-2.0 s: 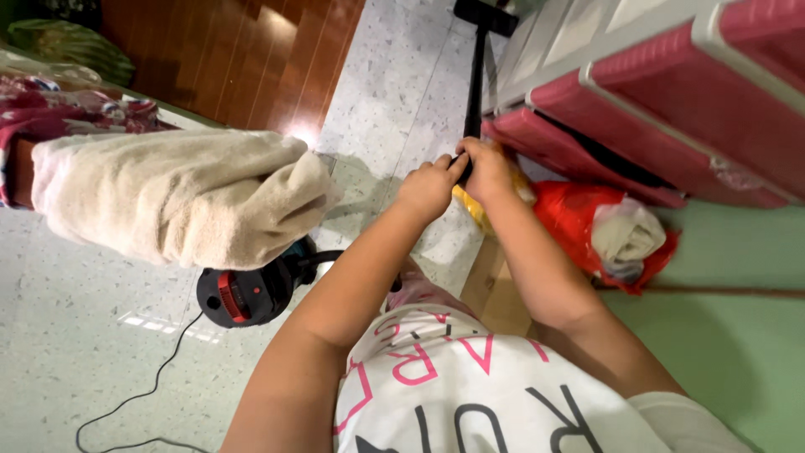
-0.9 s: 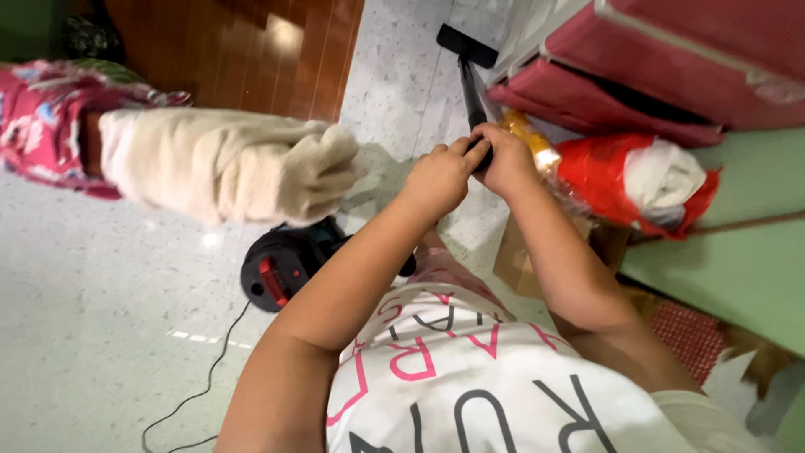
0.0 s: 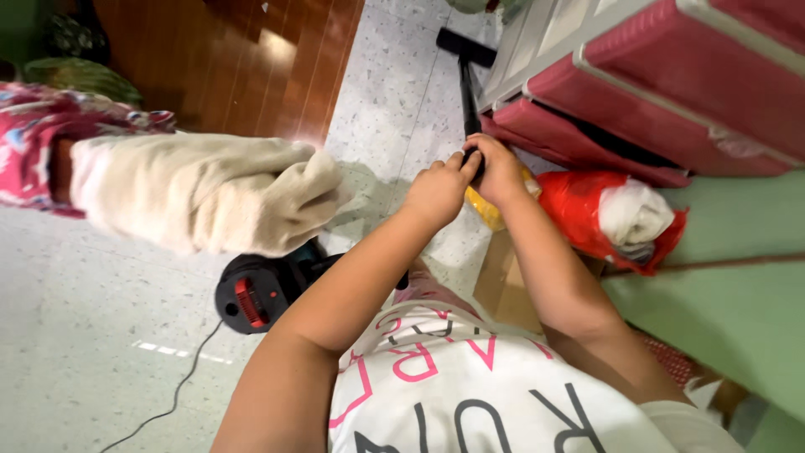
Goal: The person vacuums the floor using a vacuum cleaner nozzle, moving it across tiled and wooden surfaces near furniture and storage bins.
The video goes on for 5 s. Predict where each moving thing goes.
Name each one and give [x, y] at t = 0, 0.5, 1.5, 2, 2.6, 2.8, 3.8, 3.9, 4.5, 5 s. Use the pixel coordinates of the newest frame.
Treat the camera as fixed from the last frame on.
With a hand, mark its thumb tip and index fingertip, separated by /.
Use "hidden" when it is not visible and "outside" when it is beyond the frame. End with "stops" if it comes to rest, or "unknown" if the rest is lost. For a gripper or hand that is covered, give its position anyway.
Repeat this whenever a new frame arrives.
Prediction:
black vacuum wand with hose and floor nozzle: [473, 122] [430, 211] [481, 96] [449, 180] [405, 318] [414, 279] [436, 192] [425, 230] [383, 428] [400, 317]
left hand: [455, 185]/[476, 154] [418, 264]/[439, 226] [466, 162]/[481, 131] [434, 258]/[444, 213] [392, 377]/[414, 344] [398, 346]/[423, 313] [412, 293]/[408, 243] [400, 327]/[400, 280] outside [366, 392]/[378, 361]
right hand: [466, 167]/[467, 147] [427, 235]/[435, 216] [476, 148]/[477, 127] [445, 214]/[448, 201] [409, 320]/[415, 310] [416, 298]/[422, 285] [434, 218]/[436, 203] [428, 254]/[430, 239] [387, 410]/[385, 395] [407, 330]/[407, 319]

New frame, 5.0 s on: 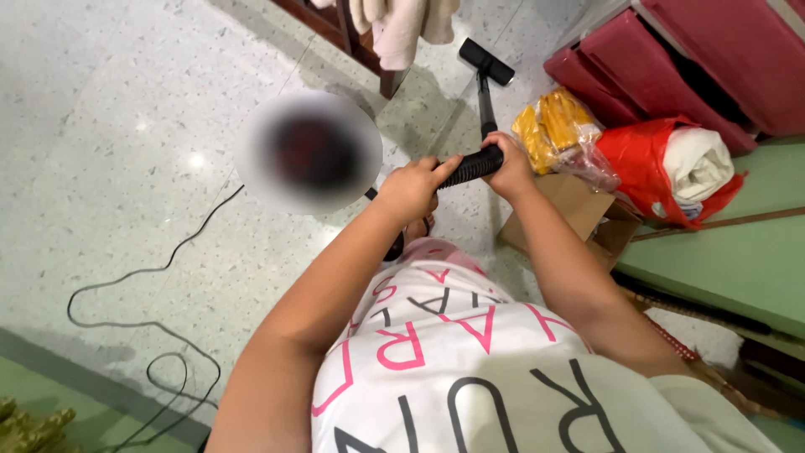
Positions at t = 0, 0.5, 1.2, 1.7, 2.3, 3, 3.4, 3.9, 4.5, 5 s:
black vacuum wand with hose and floor nozzle: [488, 127] [425, 191] [383, 243] [457, 162] [441, 186] [291, 322] [354, 289] [437, 257] [293, 288] [307, 277]
left hand: [430, 197]/[460, 157] [356, 249]/[388, 220] [305, 292]/[343, 270] [387, 218]/[417, 190] [355, 261]/[379, 218] [185, 334]/[218, 312] [245, 302]/[281, 290] [341, 272]/[381, 261] [179, 295]/[217, 286] [197, 285]/[236, 281]
right hand: [477, 166]/[486, 146] [415, 227]/[423, 206] [381, 270]/[392, 251] [445, 195]/[449, 179] [425, 219]/[430, 202] [288, 321]/[307, 307] [341, 297]/[356, 287] [413, 273]/[429, 264] [296, 290]/[311, 285] [301, 291]/[316, 284]

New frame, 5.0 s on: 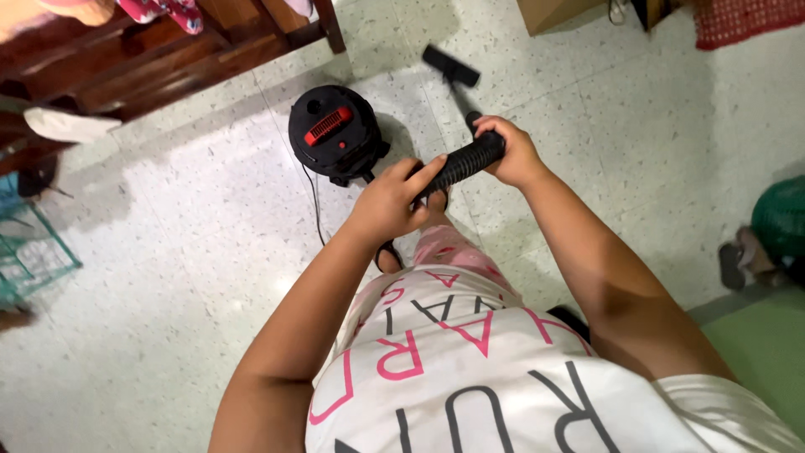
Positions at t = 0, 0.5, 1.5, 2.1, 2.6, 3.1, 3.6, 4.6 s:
black vacuum wand with hose and floor nozzle: [474, 121] [509, 17] [445, 142] [460, 41] [470, 64] [441, 195] [451, 159] [451, 156]
left hand: [420, 205]/[443, 159] [450, 110]/[473, 56] [433, 237]/[426, 169] [467, 144]/[457, 87] [456, 159]/[461, 103] [378, 262]/[412, 216] [372, 219]/[404, 177] [417, 219]/[426, 170]
right hand: [474, 162]/[480, 136] [500, 76]/[506, 49] [444, 138]/[447, 124] [462, 82]/[470, 60] [479, 106]/[476, 78] [435, 213]/[447, 192] [433, 199]/[435, 172] [437, 178]/[443, 155]

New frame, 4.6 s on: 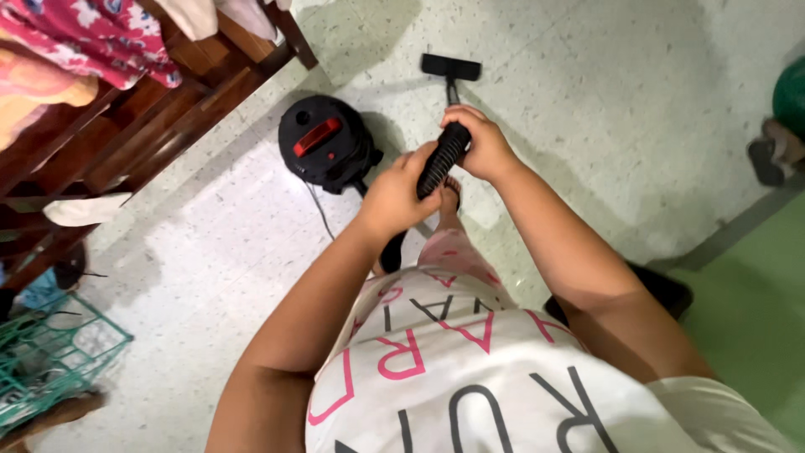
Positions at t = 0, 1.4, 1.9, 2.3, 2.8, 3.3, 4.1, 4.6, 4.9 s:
black vacuum wand with hose and floor nozzle: [454, 121] [454, 22] [441, 139] [438, 162] [533, 80] [593, 62] [538, 136] [617, 80] [630, 72]
left hand: [439, 193]/[434, 141] [450, 111]/[446, 63] [409, 206]/[421, 163] [388, 215]/[413, 171] [477, 171]/[474, 117] [513, 154]/[507, 122] [461, 197]/[452, 161] [532, 172]/[523, 142] [575, 162]/[571, 124]
right hand: [445, 150]/[445, 124] [459, 70]/[452, 56] [438, 178]/[445, 150] [431, 185]/[437, 158] [511, 121]/[516, 103] [584, 86]/[592, 68] [530, 152]/[551, 125] [599, 114]/[606, 96] [600, 114]/[610, 93]

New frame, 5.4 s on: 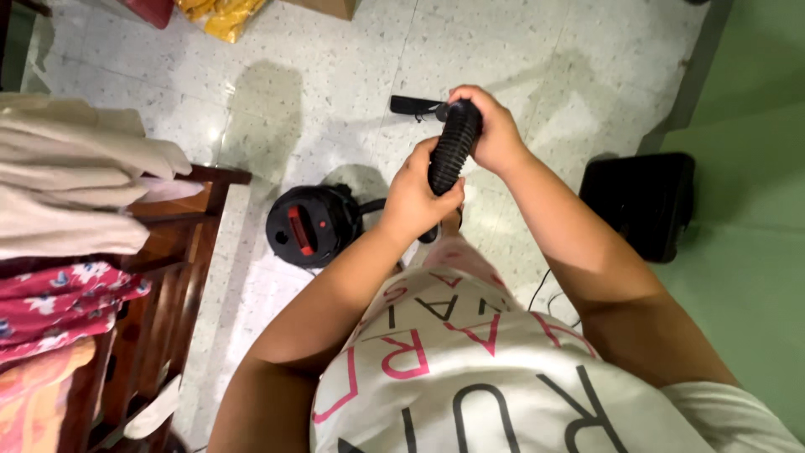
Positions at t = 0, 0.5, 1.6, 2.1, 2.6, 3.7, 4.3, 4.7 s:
black vacuum wand with hose and floor nozzle: [453, 112] [444, 48] outside outside [423, 64] [446, 7] [427, 144] [432, 111]
left hand: [461, 181]/[440, 138] [457, 131]/[437, 94] [479, 35]/outside [452, 67]/[422, 28] [444, 135]/[423, 79] [446, 79]/[443, 29] [415, 207]/[422, 148] [407, 175]/[422, 119]
right hand: [449, 129]/[454, 102] [445, 90]/[450, 66] outside [432, 25]/outside [433, 92]/[433, 70] [449, 54]/[450, 29] [428, 168]/[435, 138] [429, 149]/[426, 121]

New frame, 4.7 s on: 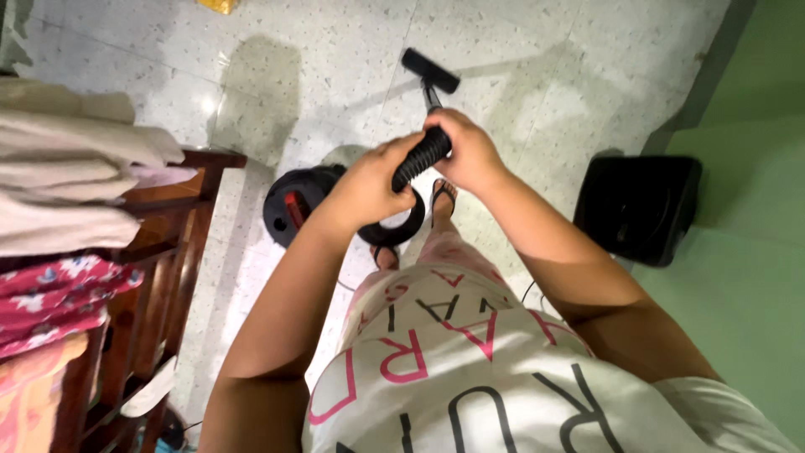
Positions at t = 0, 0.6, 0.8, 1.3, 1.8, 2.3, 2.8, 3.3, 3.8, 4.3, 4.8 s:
black vacuum wand with hose and floor nozzle: [435, 118] [512, 38] [520, 48] [505, 175] [487, 179] [564, 83] [670, 41] [607, 81] [575, 106] [577, 124] [628, 54]
black vacuum canister with red handle: [298, 208] [298, 208] [298, 208] [298, 208] [298, 208] [298, 208] [298, 208] [354, 166] [358, 159] stops
left hand: [406, 187]/[424, 130] [481, 141]/[464, 96] [490, 147]/[476, 104] [474, 245]/[477, 200] [445, 241]/[451, 196] [504, 190]/[488, 172] [599, 132]/[592, 96] [527, 168]/[520, 132] [541, 193]/[534, 144] [556, 194]/[562, 134] [606, 120]/[600, 74]
right hand: [430, 156]/[428, 128] [502, 79]/[500, 65] [510, 94]/[511, 77] [491, 196]/[499, 176] [470, 200]/[480, 176] [545, 122]/[547, 107] [672, 43]/[702, 10] [591, 105]/[606, 80] [566, 139]/[563, 117] [570, 163]/[568, 130] [647, 123]/[660, 86]

